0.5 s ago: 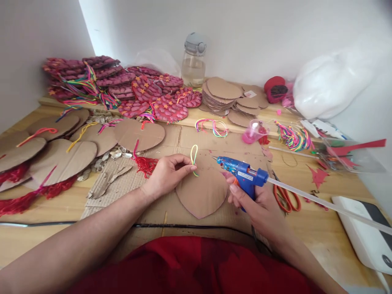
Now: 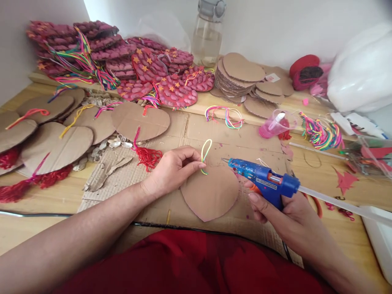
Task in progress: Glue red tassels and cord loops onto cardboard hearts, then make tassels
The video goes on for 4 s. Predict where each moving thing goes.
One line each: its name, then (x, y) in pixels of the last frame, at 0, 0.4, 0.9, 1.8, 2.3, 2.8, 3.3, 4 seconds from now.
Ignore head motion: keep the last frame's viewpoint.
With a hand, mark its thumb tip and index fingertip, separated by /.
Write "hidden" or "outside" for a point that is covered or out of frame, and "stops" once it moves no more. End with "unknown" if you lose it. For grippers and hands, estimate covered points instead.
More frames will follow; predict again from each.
blue hot glue gun: (266, 180) (256, 187) (254, 188) (253, 186) (251, 186) (250, 186) (254, 188) (253, 188)
yellow-green cord loop: (205, 156) (208, 158) (208, 161) (208, 162) (208, 160) (208, 160) (209, 160) (217, 157)
left hand: (206, 164)/(202, 167) (206, 167)/(204, 169) (207, 169)/(203, 174) (207, 170)/(204, 175) (208, 167)/(204, 172) (208, 168)/(205, 173) (209, 167)/(205, 171) (218, 163)/(212, 167)
right hand: (248, 193)/(243, 191) (247, 198)/(239, 198) (245, 200)/(244, 208) (242, 196)/(260, 219) unknown

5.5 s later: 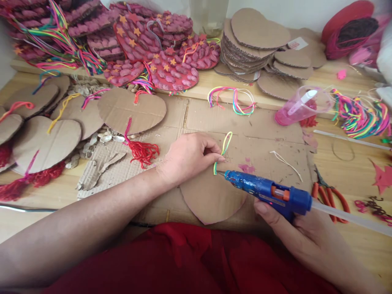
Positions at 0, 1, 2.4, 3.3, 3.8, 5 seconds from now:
blue hot glue gun: (274, 194) (264, 187) (268, 191) hidden hidden (271, 183)
right hand: (256, 205)/(250, 204) (250, 198)/(246, 197) (254, 204)/(255, 208) unknown

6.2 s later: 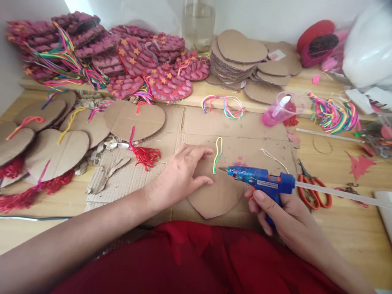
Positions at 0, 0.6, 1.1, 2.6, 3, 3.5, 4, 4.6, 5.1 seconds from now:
blue hot glue gun: (265, 181) (257, 179) (257, 177) (254, 176) (253, 177) (252, 178) (253, 185) stops
left hand: (211, 178)/(212, 154) (213, 185)/(216, 154) (214, 187)/(225, 150) (213, 187)/(227, 155) (212, 187)/(224, 156) stops
right hand: (253, 191)/(253, 207) (249, 185)/(243, 196) (251, 184)/(245, 197) (245, 184)/(244, 197) (247, 183)/(248, 201) (245, 182)/(250, 206) (249, 189)/(250, 214) (248, 190)/(248, 208) (246, 190)/(251, 210)

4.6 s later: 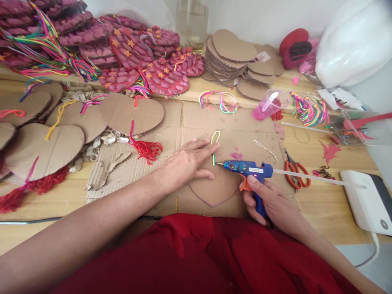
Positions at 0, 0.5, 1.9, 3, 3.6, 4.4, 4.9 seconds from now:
right hand: (246, 175)/(245, 192) (244, 175)/(248, 193) (239, 188)/(249, 200) (238, 188)/(251, 202) (242, 186)/(253, 201) (248, 173)/(249, 189) (245, 173)/(251, 191)

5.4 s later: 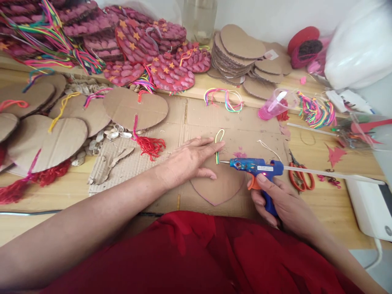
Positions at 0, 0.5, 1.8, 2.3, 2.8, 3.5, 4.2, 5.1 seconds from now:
blue hot glue gun: (260, 168) (256, 169) (252, 164) (254, 171) (251, 161) (252, 165) (252, 165) (255, 168)
right hand: (252, 174)/(253, 189) (249, 176)/(252, 194) (248, 169)/(252, 186) (250, 173)/(251, 192) (248, 165)/(251, 178) (248, 169)/(252, 182) (248, 167)/(253, 182) (251, 170)/(255, 184)

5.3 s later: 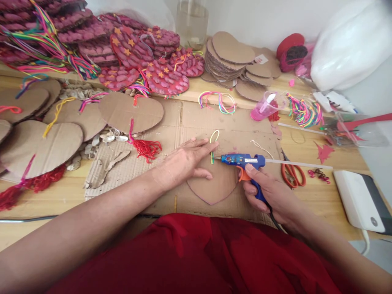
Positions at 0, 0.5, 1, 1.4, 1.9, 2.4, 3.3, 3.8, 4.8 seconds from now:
right hand: (244, 166)/(247, 179) (245, 172)/(250, 185) (247, 167)/(251, 181) (245, 170)/(250, 184) (248, 169)/(252, 182) (247, 171)/(252, 184) stops

